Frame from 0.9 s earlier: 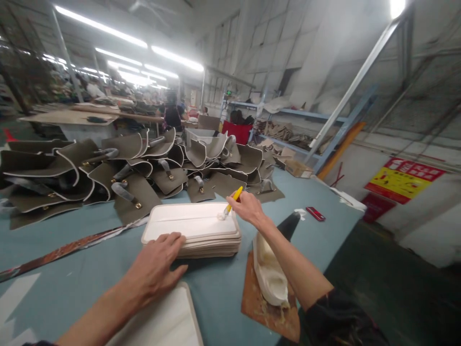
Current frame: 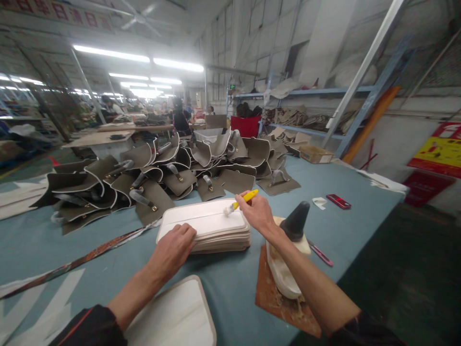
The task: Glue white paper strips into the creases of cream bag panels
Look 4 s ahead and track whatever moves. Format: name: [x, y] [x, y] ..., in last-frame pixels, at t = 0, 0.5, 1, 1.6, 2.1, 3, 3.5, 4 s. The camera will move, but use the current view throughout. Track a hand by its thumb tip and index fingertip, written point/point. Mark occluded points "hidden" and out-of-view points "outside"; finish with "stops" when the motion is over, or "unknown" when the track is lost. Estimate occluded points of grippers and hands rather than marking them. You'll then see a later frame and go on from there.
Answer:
yellow-handled glue brush: [240, 202] [241, 203] [246, 204] [251, 213] [228, 217] [224, 222] stops
cream bag panel: [203, 219] [203, 219] [202, 221] [178, 204] [156, 235] outside outside outside
left hand: [193, 240]/[193, 243] [193, 242]/[195, 244] [190, 241]/[193, 246] [142, 215]/[146, 217] [93, 280]/[104, 282] unknown
right hand: [238, 196]/[237, 202] [234, 201]/[236, 206] [241, 196]/[242, 205] [258, 203]/[252, 210] [226, 219]/[230, 234] outside outside/[186, 342] [187, 343]/[201, 324]

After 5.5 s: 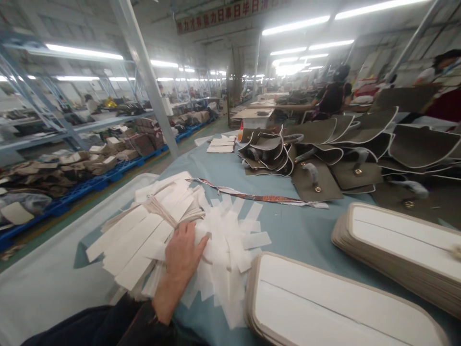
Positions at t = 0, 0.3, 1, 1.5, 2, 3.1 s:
white paper strip: [209, 238] [213, 224] [242, 301] [327, 344] [335, 331] [328, 309]
left hand: [204, 235]/[196, 227] [205, 227]/[201, 225] [235, 333]/[240, 318] outside outside/[266, 341] [274, 335]/[253, 283]

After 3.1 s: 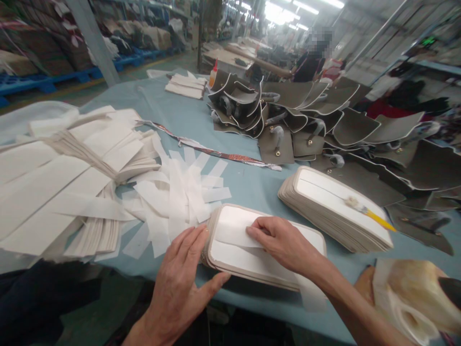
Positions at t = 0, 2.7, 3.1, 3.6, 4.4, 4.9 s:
white paper strip: [268, 242] [259, 240] [261, 234] stops
left hand: [223, 268]/[208, 232] [235, 275]/[233, 229] [240, 278]/[236, 230] [225, 257]/[231, 229] [246, 271]/[258, 239] unknown
right hand: [250, 228]/[258, 243] [337, 273]/[335, 247] [275, 281]/[292, 245] [294, 278]/[312, 253] [292, 280]/[316, 252] [355, 289]/[364, 263]

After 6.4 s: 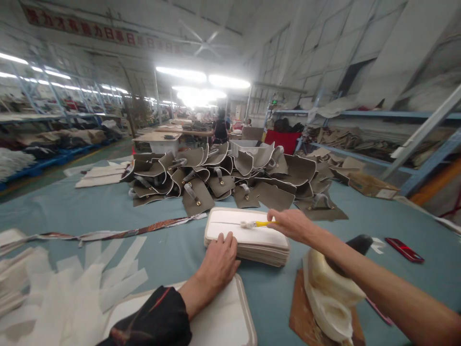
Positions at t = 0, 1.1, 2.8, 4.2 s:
yellow-handled glue brush: [260, 224] [231, 213] [250, 207] [266, 221]
cream bag panel: [246, 228] [246, 228] [246, 228] [235, 197]
left hand: [238, 261]/[237, 241] [245, 264]/[235, 243] [231, 245]/[236, 244] [211, 209]/[209, 217]
right hand: [270, 223]/[270, 221] [230, 206]/[231, 219] [253, 194]/[249, 206] [274, 214]/[269, 220]

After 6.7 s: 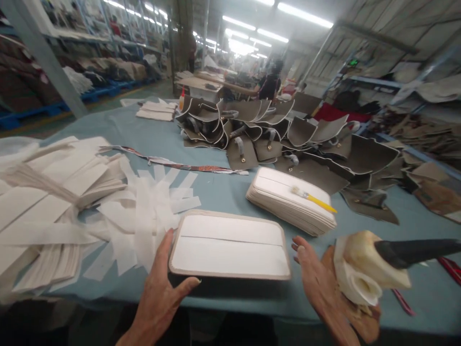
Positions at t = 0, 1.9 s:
left hand: [194, 270]/[168, 234] [136, 279]/[161, 236]

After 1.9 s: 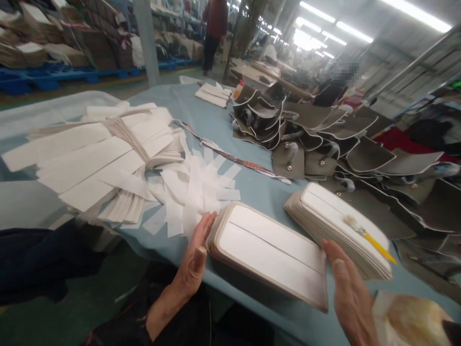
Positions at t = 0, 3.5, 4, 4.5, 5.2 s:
white paper strip: hidden [209, 149] [225, 197] [256, 293] [268, 245]
left hand: [195, 248]/[207, 214] [206, 122]/[199, 129] unknown

